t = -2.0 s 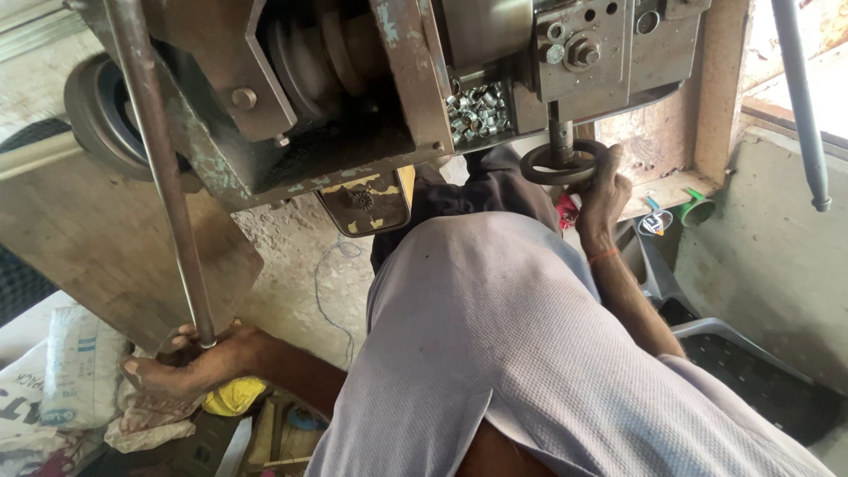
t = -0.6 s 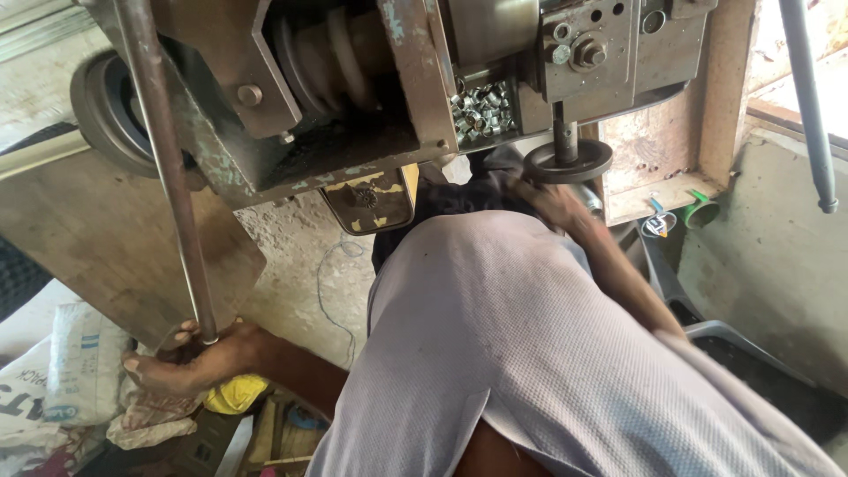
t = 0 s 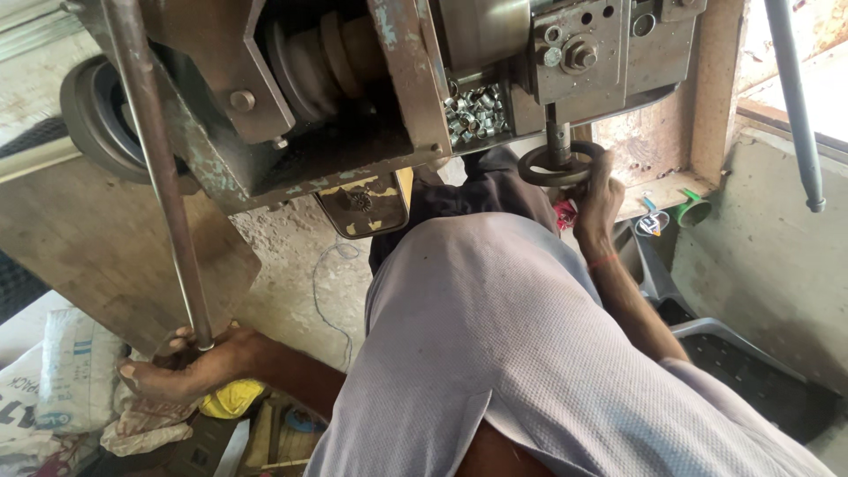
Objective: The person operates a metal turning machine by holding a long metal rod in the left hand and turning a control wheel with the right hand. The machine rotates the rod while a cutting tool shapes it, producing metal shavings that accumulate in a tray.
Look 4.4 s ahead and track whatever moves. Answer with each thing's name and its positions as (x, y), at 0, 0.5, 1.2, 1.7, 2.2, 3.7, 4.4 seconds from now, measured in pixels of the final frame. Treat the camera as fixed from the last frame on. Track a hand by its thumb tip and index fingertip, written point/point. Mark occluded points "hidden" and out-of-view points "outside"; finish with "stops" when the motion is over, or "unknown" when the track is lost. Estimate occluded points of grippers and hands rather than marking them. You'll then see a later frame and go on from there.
left hand: (170, 336)/(133, 369) (169, 334)/(133, 370) (190, 332)/(146, 371) (174, 338)/(139, 371) (175, 337)/(143, 368) (136, 370)/(128, 353) (125, 376)/(121, 355)
right hand: (607, 166)/(575, 163) (610, 162)/(576, 176) (551, 178)/(538, 168) (568, 169)/(561, 165) (627, 153)/(580, 161) (564, 180)/(551, 173) (621, 151)/(574, 161)

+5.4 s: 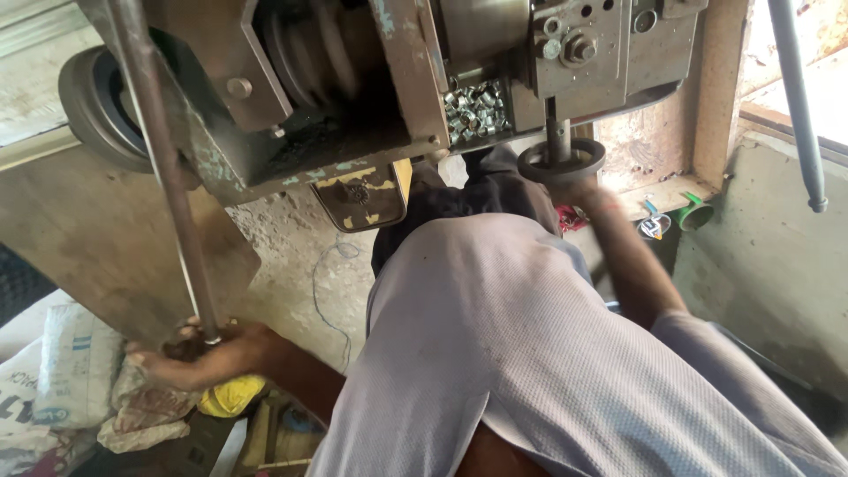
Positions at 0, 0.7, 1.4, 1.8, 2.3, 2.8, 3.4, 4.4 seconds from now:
left hand: (145, 367)/(120, 360) (133, 370)/(122, 345) (154, 348)/(120, 369) (131, 367)/(122, 343) (138, 367)/(127, 355) (123, 371)/(126, 346) (162, 340)/(123, 369) (164, 343)/(114, 365)
right hand: (548, 188)/(534, 169) (531, 183)/(527, 179) (621, 155)/(577, 171) (577, 169)/(576, 161) (541, 172)/(535, 171) (529, 185)/(529, 183) (633, 152)/(589, 186) (546, 176)/(543, 170)

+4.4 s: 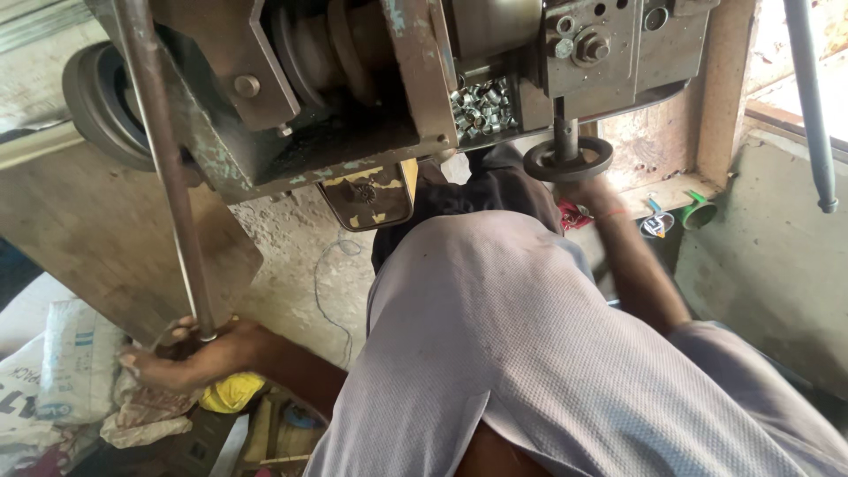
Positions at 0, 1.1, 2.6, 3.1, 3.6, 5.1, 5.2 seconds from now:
left hand: (163, 339)/(113, 361) (172, 326)/(136, 361) (168, 325)/(128, 359) (173, 325)/(136, 360) stops
right hand: (547, 173)/(544, 167) (642, 148)/(592, 169) (538, 180)/(535, 175) (636, 145)/(585, 156) (541, 167)/(541, 165) (628, 148)/(584, 152) (634, 146)/(584, 157)

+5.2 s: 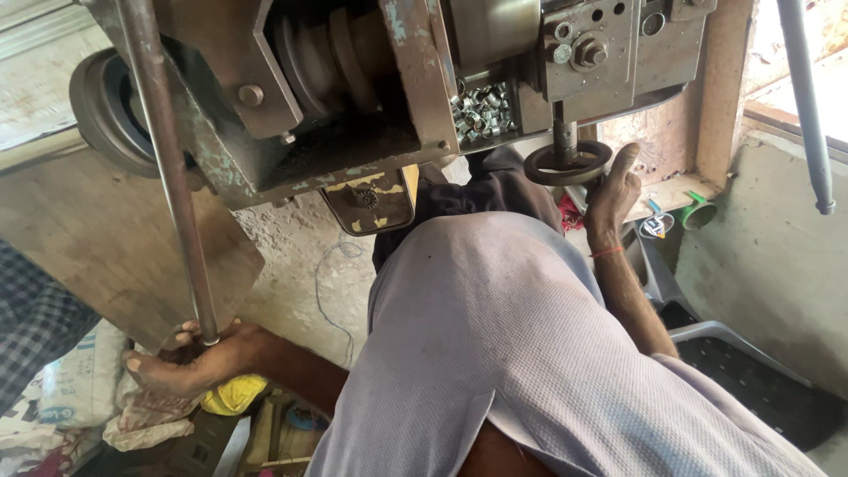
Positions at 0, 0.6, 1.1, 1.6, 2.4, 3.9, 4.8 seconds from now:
left hand: (180, 327)/(142, 361) (178, 321)/(140, 354) (184, 324)/(142, 363) (150, 356)/(126, 365) (171, 325)/(129, 359) (171, 337)/(129, 365) (183, 325)/(141, 359)
right hand: (637, 146)/(587, 158) (585, 163)/(579, 168) (550, 175)/(544, 172) (537, 178)/(536, 176) (549, 171)/(546, 192) (611, 160)/(578, 168) (581, 169)/(573, 168)

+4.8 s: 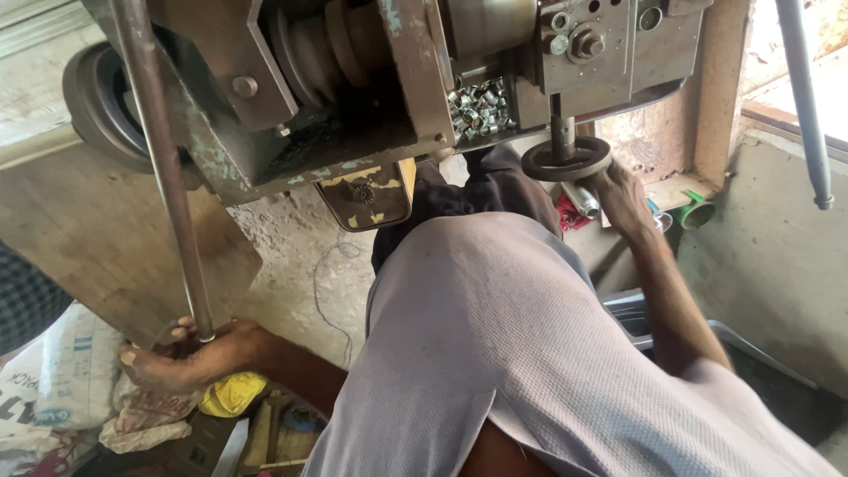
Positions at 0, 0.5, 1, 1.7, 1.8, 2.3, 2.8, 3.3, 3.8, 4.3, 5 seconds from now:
left hand: (180, 322)/(137, 355) (170, 332)/(126, 363) (141, 360)/(126, 347) (142, 362)/(131, 344) (144, 360)/(134, 339) (165, 343)/(129, 353) (171, 324)/(134, 360) (160, 333)/(122, 356) (167, 324)/(129, 358) (175, 326)/(143, 350) (177, 326)/(140, 356)
right hand: (578, 171)/(570, 170) (539, 181)/(532, 178) (540, 177)/(535, 180) (614, 159)/(581, 182) (545, 173)/(541, 182) (530, 194)/(539, 190) (562, 187)/(555, 173) (610, 160)/(572, 175) (639, 152)/(595, 184) (583, 174)/(574, 169) (555, 181)/(544, 177)

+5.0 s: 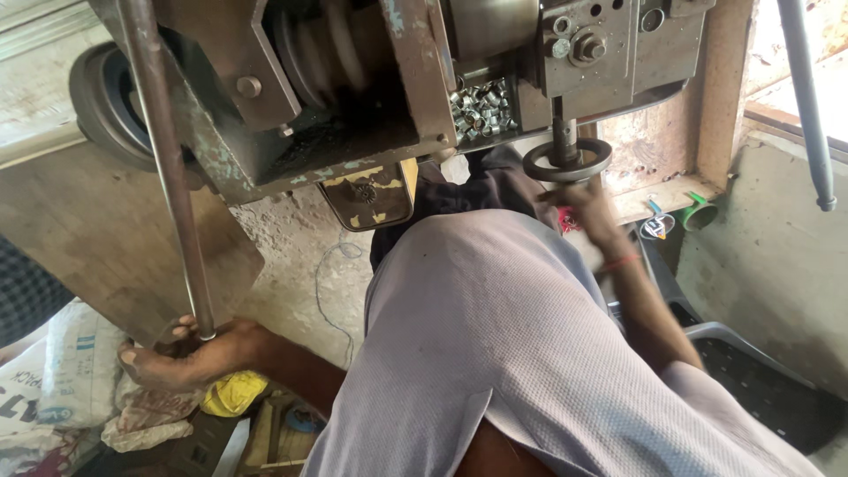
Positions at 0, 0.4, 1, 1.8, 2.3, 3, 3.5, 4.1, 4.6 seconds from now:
left hand: (176, 325)/(139, 355) (142, 356)/(116, 354) (177, 320)/(134, 351) (201, 326)/(163, 356) (134, 362)/(139, 338) (167, 326)/(125, 360) (178, 323)/(131, 354) (166, 326)/(123, 357) (132, 361)/(120, 341)
right hand: (556, 181)/(545, 176) (560, 169)/(545, 187) (614, 161)/(577, 183) (554, 163)/(541, 160) (563, 164)/(559, 158) (637, 149)/(588, 175) (570, 167)/(570, 162) (539, 183)/(538, 184) (543, 175)/(536, 187)

